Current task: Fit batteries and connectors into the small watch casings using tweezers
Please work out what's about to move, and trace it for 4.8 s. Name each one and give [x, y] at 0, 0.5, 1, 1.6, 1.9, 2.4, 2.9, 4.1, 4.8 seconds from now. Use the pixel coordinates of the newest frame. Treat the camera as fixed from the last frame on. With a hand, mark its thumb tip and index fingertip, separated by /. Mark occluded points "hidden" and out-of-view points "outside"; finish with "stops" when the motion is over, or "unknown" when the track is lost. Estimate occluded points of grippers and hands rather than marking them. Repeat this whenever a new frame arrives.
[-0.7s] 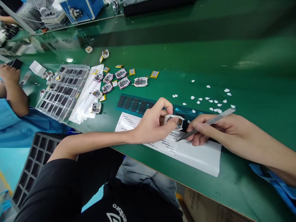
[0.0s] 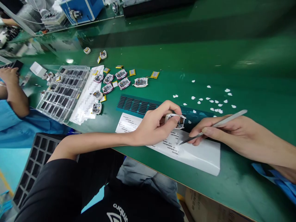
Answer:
metal tweezers: [213, 127] [243, 111] [243, 121] [245, 119] [245, 119] [245, 118] [246, 121] [247, 111] [231, 117]
white watch casing with battery: [176, 121] [181, 126] [190, 137] [192, 139] [193, 139] [192, 139] [191, 141] [178, 98] [188, 125]
small white label sticker: [179, 144] [194, 128] [189, 137] [189, 136] [190, 137] [189, 137] [188, 138] hidden hidden
left hand: [181, 117]/[178, 117] [185, 135]/[192, 124] [197, 150]/[205, 126] [197, 152]/[206, 125] [198, 152]/[208, 125] [198, 152]/[207, 126] [192, 148]/[206, 126] [184, 98]/[173, 100] [178, 122]/[184, 123]
right hand: [199, 129]/[192, 143] [236, 100]/[215, 120] [236, 110]/[213, 127] [228, 109]/[210, 125] [227, 109]/[210, 126] [230, 108]/[211, 126] [225, 112]/[207, 131] [222, 110]/[210, 119] [201, 119]/[192, 122]

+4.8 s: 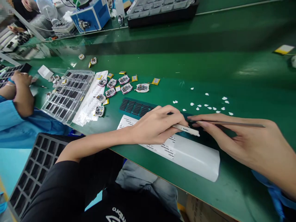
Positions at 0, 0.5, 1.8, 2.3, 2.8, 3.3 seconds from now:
metal tweezers: [227, 123] [251, 131] [208, 162] [208, 165] [205, 168] [219, 152]
white watch casing with battery: [187, 129] [189, 142] [176, 109] [171, 110] [170, 113] [173, 108]
left hand: [177, 126]/[183, 128] [181, 132]/[186, 136] [191, 114]/[165, 112] [192, 113]/[162, 114] [192, 117]/[162, 116] [193, 112]/[166, 111]
right hand: [199, 124]/[191, 127] [226, 127]/[219, 109] [216, 176]/[188, 148] [214, 171]/[181, 149] [206, 163]/[177, 143] [199, 142]/[192, 128]

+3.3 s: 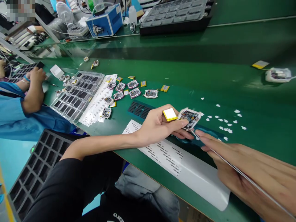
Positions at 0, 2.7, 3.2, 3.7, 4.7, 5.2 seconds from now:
metal tweezers: [236, 168] hidden hidden hidden [219, 174] [228, 169]
white watch casing with battery: [190, 118] hidden hidden [127, 61] stops
white watch casing with battery: [278, 75] hidden hidden [248, 120] [192, 141] [189, 140]

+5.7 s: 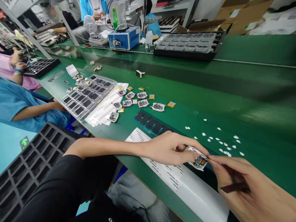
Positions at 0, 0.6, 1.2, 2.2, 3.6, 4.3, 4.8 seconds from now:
metal tweezers: [235, 187] [224, 189] [227, 175] [216, 190] [241, 185] [246, 175] [249, 167]
left hand: [201, 158]/[208, 157] [208, 163]/[212, 160] [203, 157]/[206, 155] [199, 164]/[194, 159] [208, 159]/[191, 160] [203, 154]/[192, 155] [199, 161]/[205, 152]
right hand: [209, 159]/[206, 155] [215, 159]/[210, 156] [219, 155]/[221, 140] [212, 171]/[207, 152] [222, 169]/[202, 182] unknown

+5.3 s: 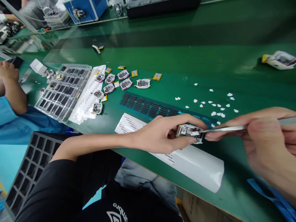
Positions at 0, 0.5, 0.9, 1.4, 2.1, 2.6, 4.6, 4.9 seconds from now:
metal tweezers: [247, 126] [246, 130] [246, 130] [247, 130] [252, 132] [253, 126] hidden [229, 177]
white watch casing with battery: [191, 134] [197, 144] [199, 145] [199, 145] [194, 143] [184, 114] [175, 103] [176, 109]
small white label sticker: [195, 133] [197, 141] [198, 142] [199, 142] [193, 140] hidden hidden hidden
left hand: [199, 143]/[203, 130] [199, 153]/[208, 139] [202, 154]/[211, 137] [200, 154]/[212, 138] [200, 151]/[206, 142] [188, 110]/[190, 110] [183, 102]/[172, 105] [195, 107]/[169, 110]
right hand: [245, 115]/[217, 132] [236, 119]/[217, 137] [236, 118]/[218, 133] [242, 133]/[226, 136] [227, 125]/[212, 137] [227, 120]/[209, 121] unknown

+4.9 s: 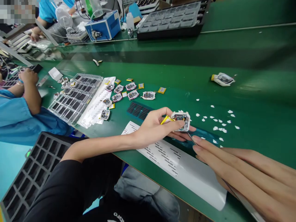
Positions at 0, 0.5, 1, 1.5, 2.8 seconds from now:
metal tweezers: [229, 187] [221, 197] [225, 177] [237, 175] [252, 156]
white watch casing with battery: [180, 121] [183, 126] [181, 121] [180, 119] [199, 94]
left hand: [197, 121]/[174, 121] [198, 127]/[176, 125] [191, 123]/[185, 107] [194, 125]/[185, 111] [209, 92]/[208, 91]
right hand: [229, 184]/[198, 154] [218, 175]/[191, 155] [211, 170]/[198, 149] [215, 162]/[207, 143] [234, 143]/[218, 134]

